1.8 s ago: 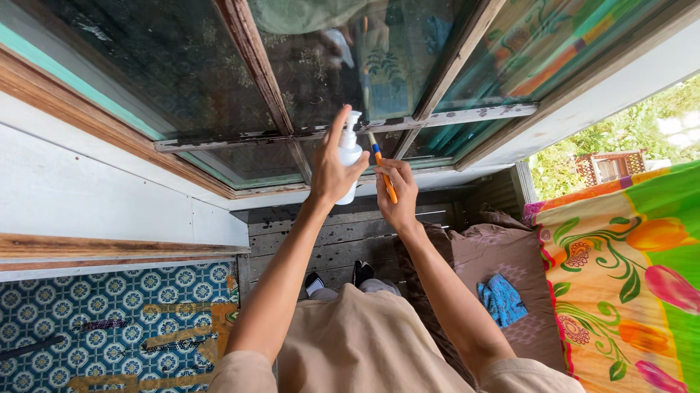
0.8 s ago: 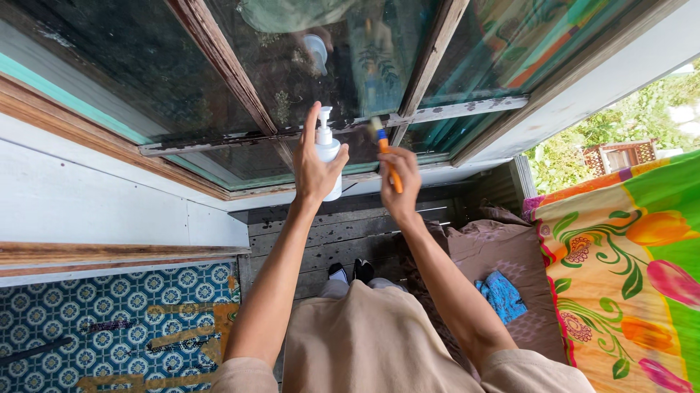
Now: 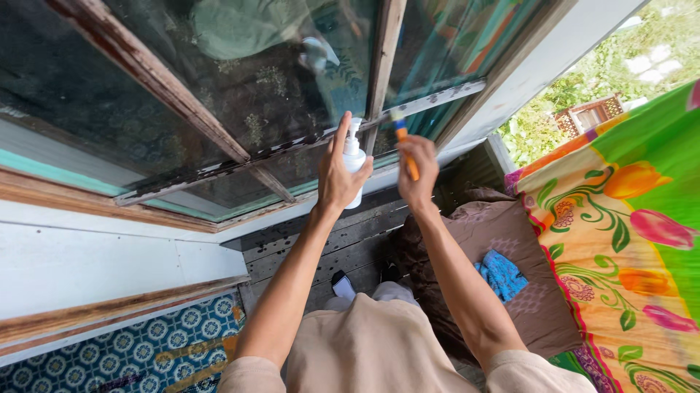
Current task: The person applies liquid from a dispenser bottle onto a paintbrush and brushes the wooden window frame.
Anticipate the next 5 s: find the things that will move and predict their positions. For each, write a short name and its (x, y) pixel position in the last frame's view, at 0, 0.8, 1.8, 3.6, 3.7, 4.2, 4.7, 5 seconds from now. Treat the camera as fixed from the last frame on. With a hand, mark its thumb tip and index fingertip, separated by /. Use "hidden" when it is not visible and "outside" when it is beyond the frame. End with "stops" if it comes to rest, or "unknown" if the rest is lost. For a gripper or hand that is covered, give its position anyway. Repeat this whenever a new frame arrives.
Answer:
white pump dispenser bottle: (353, 163) (408, 128) (436, 59) outside outside outside outside outside
orange-handled paintbrush: (405, 143) (458, 118) (492, 53) (597, 8) (594, 15) (591, 41) outside outside
left hand: (370, 159)/(343, 110) (421, 125)/(406, 76) (453, 51)/outside outside outside outside outside outside
right hand: (401, 152)/(401, 147) (451, 127)/(450, 122) (478, 67)/(482, 62) (593, 20)/(589, 14) (591, 25)/(587, 21) (591, 52)/(585, 48) outside outside

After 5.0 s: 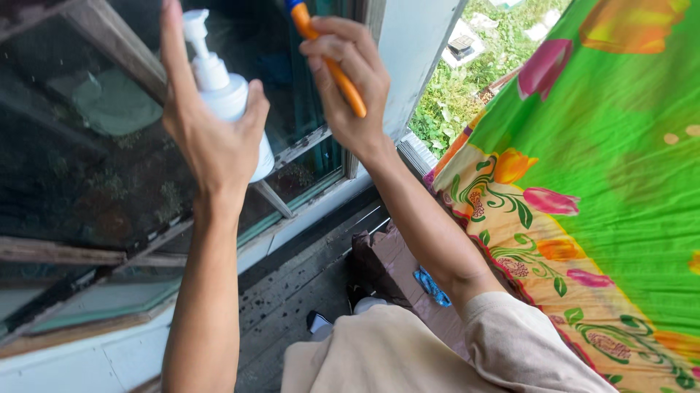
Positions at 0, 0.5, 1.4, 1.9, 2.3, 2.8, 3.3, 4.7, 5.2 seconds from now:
white pump dispenser bottle: (227, 104) (166, 113) (183, 142) (180, 150) (174, 162) (195, 166) (217, 162) (233, 167) (230, 186)
orange-handled paintbrush: (315, 42) (243, 46) (233, 66) (234, 106) (272, 56) (286, 85) (306, 92) (292, 140) (319, 135)
left hand: (253, 84)/(173, 26) (191, 111)/(96, 29) (214, 122)/(110, 73) (209, 129)/(101, 87) (203, 142)/(89, 102) (220, 146)/(127, 109) (238, 145)/(158, 104) (251, 153)/(184, 117) (249, 170)/(182, 140)
right hand: (313, 58)/(309, 53) (255, 76)/(251, 68) (241, 82)/(235, 79) (246, 117)/(244, 114) (269, 72)/(266, 72) (285, 99)/(281, 99) (305, 106)/(303, 106) (300, 146)/(298, 147) (315, 141)/(313, 142)

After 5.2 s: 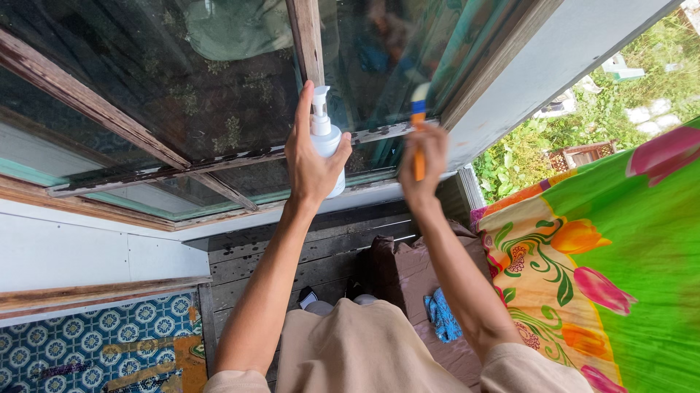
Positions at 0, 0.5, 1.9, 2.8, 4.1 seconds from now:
white pump dispenser bottle: (325, 144) (318, 145) (178, 120) (79, 163) (113, 203)
orange-handled paintbrush: (419, 131) (425, 115) (316, 113) (121, 106) (263, 86)
left hand: (346, 136)/(306, 83) (339, 140)/(297, 86) (201, 95)/(97, 55) (111, 134)/outside (143, 187)/(48, 148)
right hand: (412, 135)/(411, 135) (416, 126)/(415, 126) (321, 130)/(318, 129) (143, 136)/(126, 130) (261, 104)/(256, 103)

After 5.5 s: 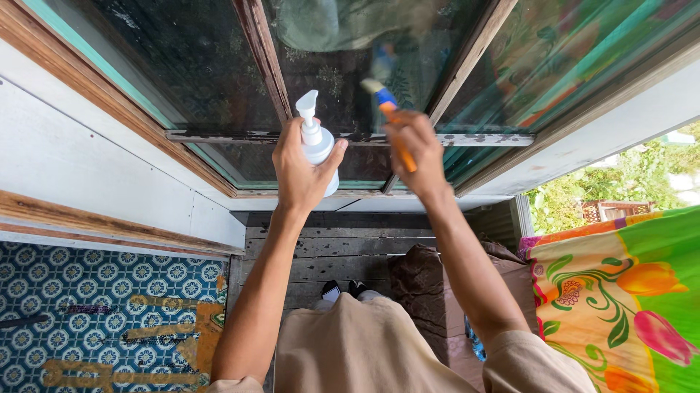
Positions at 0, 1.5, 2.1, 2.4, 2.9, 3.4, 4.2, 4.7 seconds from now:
white pump dispenser bottle: (318, 147) (245, 164) (226, 171) (225, 171) (196, 164) (154, 143) (83, 77) (48, 106)
orange-handled paintbrush: (393, 121) (294, 154) (355, 162) (282, 164) (258, 132) (160, 56) (202, 75) (154, 41)
left hand: (344, 142)/(315, 123) (269, 162)/(244, 141) (250, 171)/(224, 147) (249, 169)/(217, 149) (219, 155)/(157, 118) (182, 130)/(99, 82) (112, 45)/outside (78, 85)/outside
right hand: (392, 137)/(389, 131) (295, 167)/(294, 163) (349, 168)/(344, 162) (287, 175)/(281, 167) (255, 145)/(245, 137) (158, 77)/(139, 68) (200, 99)/(186, 94) (141, 69)/(131, 65)

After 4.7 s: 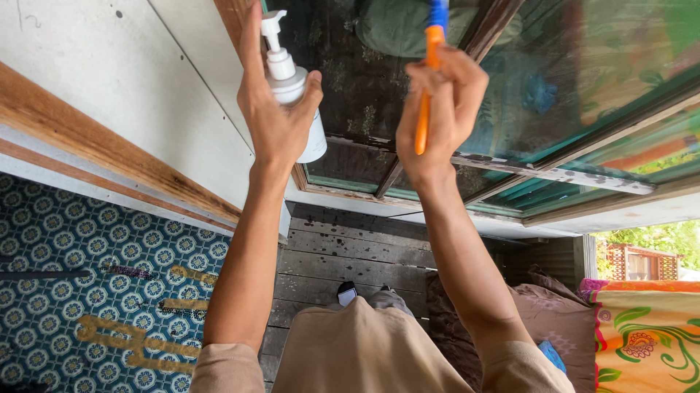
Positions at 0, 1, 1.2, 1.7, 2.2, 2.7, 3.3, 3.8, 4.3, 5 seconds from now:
white pump dispenser bottle: (291, 93) (309, 55) (296, 99) (275, 157) (268, 159) (263, 160) (259, 163) (258, 173) (261, 184) (368, 214)
orange-handled paintbrush: (432, 57) (406, 95) (393, 71) (318, 38) (337, 80) (309, 119) (328, 145) (318, 166) (304, 173) (417, 202)
left hand: (314, 78)/(257, 19) (327, 25)/outside (310, 77)/(260, 36) (293, 139)/(227, 100) (291, 145)/(232, 103) (288, 151)/(238, 105) (285, 155)/(240, 110) (283, 167)/(235, 124) (283, 180)/(261, 161) (383, 220)/(371, 198)
right hand: (401, 77)/(401, 74) (402, 112)/(400, 107) (381, 92)/(380, 87) (315, 58)/(312, 50) (339, 105)/(331, 97) (310, 138)/(304, 131) (317, 164)/(314, 156) (316, 177)/(312, 171) (301, 186)/(298, 178) (412, 210)/(413, 206)

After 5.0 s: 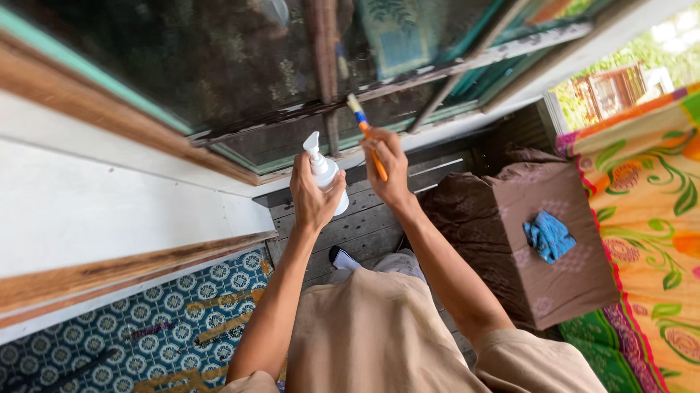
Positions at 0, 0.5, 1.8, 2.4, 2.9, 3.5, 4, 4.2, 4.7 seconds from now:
white pump dispenser bottle: (325, 175) (442, 164) (567, 199) (569, 201) (574, 185) stops
orange-handled paintbrush: (367, 135) (498, 140) (602, 220) (608, 222) (673, 194) outside outside outside outside
left hand: (343, 171)/(319, 156) (463, 176)/(448, 151) (564, 209)/(579, 186) (562, 213)/(580, 185) (591, 185)/(601, 154) outside outside outside outside
right hand: (367, 146)/(365, 142) (492, 147)/(495, 141) (598, 222)/(600, 219) (603, 223)/(605, 220) (667, 196)/(668, 191) outside outside outside outside

